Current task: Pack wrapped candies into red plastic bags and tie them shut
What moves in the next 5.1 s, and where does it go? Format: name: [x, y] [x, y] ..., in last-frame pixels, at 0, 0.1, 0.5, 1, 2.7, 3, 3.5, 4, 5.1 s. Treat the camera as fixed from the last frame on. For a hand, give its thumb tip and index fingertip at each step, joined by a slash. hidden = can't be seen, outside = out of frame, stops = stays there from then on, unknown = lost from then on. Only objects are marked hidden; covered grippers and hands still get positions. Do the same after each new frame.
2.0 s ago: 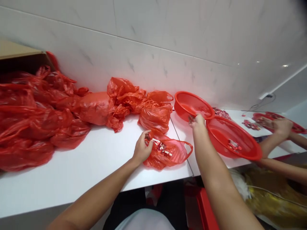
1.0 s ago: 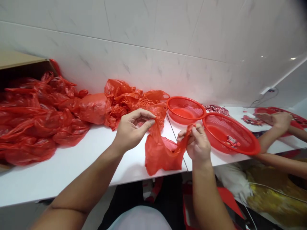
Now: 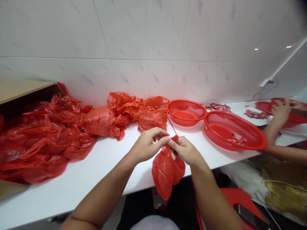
red plastic bag with candies: [168, 170] [168, 167] [165, 164] [158, 162] hidden hidden hidden hidden hidden
red bag stuffed with spare plastic bags: [153, 119] [153, 119] [153, 119] [153, 119] [153, 119] [153, 119] [154, 128] [147, 148] [151, 124]
red plastic bag: hidden hidden hidden hidden hidden hidden hidden [143, 129] [142, 159]
left hand: [170, 138]/[171, 137] [168, 140]/[168, 141] [167, 152]/[169, 144] [163, 138]/[162, 145] [106, 117]/[107, 116] [146, 113]/[147, 109] [147, 137]/[148, 139] [141, 133]/[138, 135] [120, 147]/[118, 146]
right hand: [165, 141]/[172, 157] [167, 137]/[170, 155] [170, 146]/[167, 147] [166, 145]/[160, 141] [181, 154]/[180, 157] [181, 154]/[179, 156] [177, 153]/[180, 147] [158, 150]/[159, 134] [152, 160]/[153, 145]

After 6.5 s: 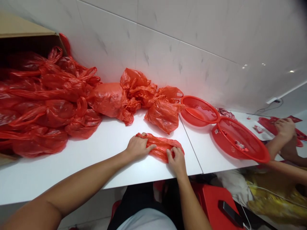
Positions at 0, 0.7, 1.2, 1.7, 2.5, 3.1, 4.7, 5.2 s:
red plastic bag: [161, 146] [161, 142] [160, 141] [162, 143] [179, 154] [175, 151] stops
handful of red and white wrapped candies: hidden hidden hidden hidden hidden hidden [251, 118] [241, 122]
left hand: [155, 147]/[148, 142] [149, 137]/[146, 131] [151, 139]/[146, 132] [153, 146]/[151, 142] [172, 160]/[177, 159] [166, 156]/[163, 142] [166, 155]/[163, 141] [165, 158]/[163, 143]
right hand: [168, 150]/[171, 155] [177, 153]/[179, 161] [172, 150]/[173, 144] [174, 154]/[173, 142] [172, 158]/[172, 152] unknown

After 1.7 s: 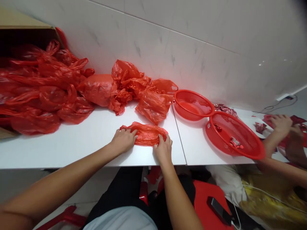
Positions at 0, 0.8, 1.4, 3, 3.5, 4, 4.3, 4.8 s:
red plastic bag: [145, 134] [159, 144] [157, 142] [157, 142] [157, 142] [157, 142] [157, 142] [151, 140]
handful of red and white wrapped candies: hidden hidden hidden [238, 112] [224, 116] [209, 119] [200, 121] [152, 138]
left hand: [136, 136]/[136, 132] [149, 149]/[155, 149] [148, 147]/[149, 134] [149, 146]/[149, 133] [147, 148]/[148, 135] [148, 147]/[149, 134] [150, 147]/[150, 134] [136, 148]/[140, 140]
right hand: [158, 146]/[159, 135] [154, 149]/[156, 143] unknown

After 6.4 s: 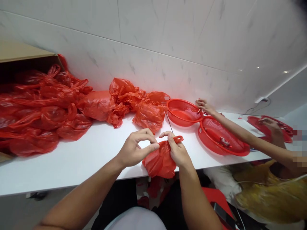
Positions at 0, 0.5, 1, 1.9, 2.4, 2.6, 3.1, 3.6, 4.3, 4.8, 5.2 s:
red bag stuffed with spare plastic bags: [149, 117] [149, 117] [149, 117] [149, 117] [149, 117] [149, 117] [157, 135] [160, 146] [156, 136] [153, 130] [150, 117]
red plastic bag: [161, 161] [151, 166] [150, 172] [138, 149] hidden hidden hidden hidden hidden hidden hidden
red plastic bag: hidden hidden hidden hidden hidden hidden hidden [152, 124] [156, 118] [136, 113] [148, 126]
left hand: [159, 147]/[158, 146] [158, 151]/[161, 150] [153, 149]/[153, 151] [136, 149]/[137, 143] unknown
right hand: [168, 134]/[159, 140] [164, 150]/[157, 148] [166, 151]/[162, 140] [169, 158]/[157, 158] [169, 155]/[167, 159] [170, 155]/[168, 159] [162, 156]/[175, 140] unknown

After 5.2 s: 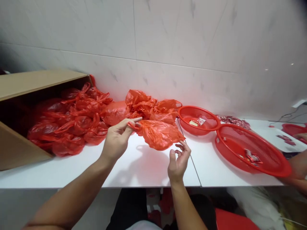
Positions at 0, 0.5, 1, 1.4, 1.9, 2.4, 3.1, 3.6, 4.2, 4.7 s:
small round red plastic colander: [199, 120] [199, 120] [199, 120] [199, 120] [199, 120] [199, 120] [204, 108] [185, 117] [215, 99] [199, 117]
red plastic bag: [159, 134] [154, 150] [162, 155] [171, 157] [167, 166] [169, 165] [168, 163] [170, 157] [169, 153] [169, 154]
batch of red, white and yellow wrapped candies: [197, 122] [197, 122] [197, 122] [197, 122] [197, 122] [197, 122] [201, 112] [179, 137] [168, 153] [168, 153]
left hand: [135, 123]/[139, 126] [159, 133]/[160, 120] [167, 168]/[175, 158] [165, 162]/[160, 166] [159, 178]/[162, 159] [156, 176]/[158, 152] [155, 174]/[158, 151] [161, 163]/[160, 146] [164, 154]/[159, 141] [159, 150]/[160, 146]
right hand: [175, 150]/[182, 142] [184, 160]/[189, 148] [183, 154]/[179, 148] [197, 156]/[187, 152] [169, 169]/[168, 160] [195, 135]/[195, 136] [204, 133]/[205, 132] [196, 152]/[197, 149] [210, 128]/[208, 127] [200, 120]/[195, 121]

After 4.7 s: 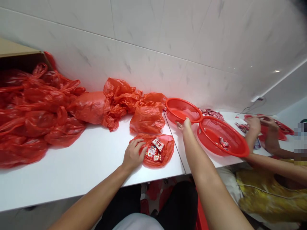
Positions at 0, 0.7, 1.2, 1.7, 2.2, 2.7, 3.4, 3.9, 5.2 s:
red bag stuffed with spare plastic bags: [147, 120] [147, 120] [147, 120] [147, 120] [147, 120] [147, 120] [147, 120] [147, 120] [157, 125]
red plastic bag: [156, 150] [153, 151] [152, 157] outside [183, 202] [190, 195] [160, 194] [140, 161] [62, 148]
left hand: [145, 147]/[146, 143] [136, 138]/[136, 133] [133, 131]/[134, 118] [204, 197]/[213, 197] [196, 179]/[199, 181] [189, 193]/[189, 180] [168, 160]/[163, 169] [114, 141]/[115, 144] [152, 143]/[149, 131]
right hand: [185, 114]/[181, 116] [171, 149]/[171, 148] [208, 147]/[209, 149] [196, 173]/[192, 175] [184, 186]/[181, 194] [187, 174]/[180, 180] [170, 175]/[162, 172] [162, 163]/[157, 168] [169, 156]/[172, 150]

